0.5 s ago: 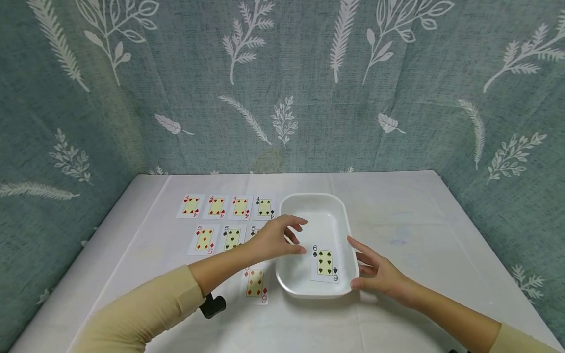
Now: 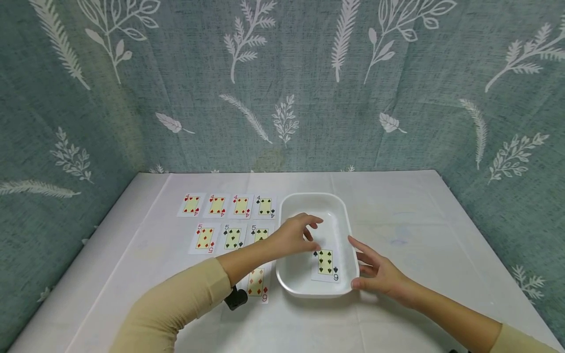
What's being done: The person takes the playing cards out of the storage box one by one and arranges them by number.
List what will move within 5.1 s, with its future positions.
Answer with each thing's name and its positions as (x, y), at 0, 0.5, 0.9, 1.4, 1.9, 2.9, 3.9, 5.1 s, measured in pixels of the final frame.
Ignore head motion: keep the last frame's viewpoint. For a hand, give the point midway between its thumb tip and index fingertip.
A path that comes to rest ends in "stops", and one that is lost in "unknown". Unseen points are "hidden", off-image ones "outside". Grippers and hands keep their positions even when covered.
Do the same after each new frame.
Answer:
six of spades playing card: (325, 262) (325, 262) (325, 262) (326, 261) (329, 260) (318, 247) (270, 243) (223, 281)
left hand: (314, 234) (314, 245) (315, 251) (316, 252) (321, 248) (309, 234) (261, 230) (217, 267)

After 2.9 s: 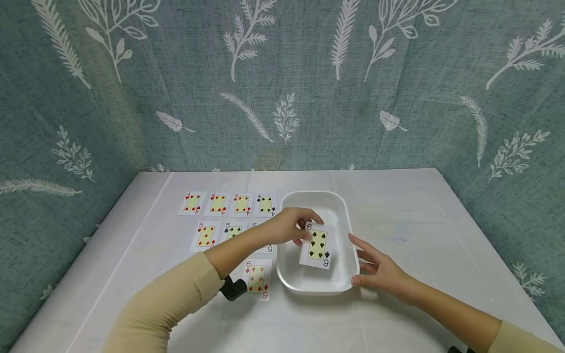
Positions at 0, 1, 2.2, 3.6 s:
six of spades playing card: (318, 245) (270, 241) (224, 278) (223, 279)
left hand: (309, 231) (261, 228) (218, 265) (217, 265)

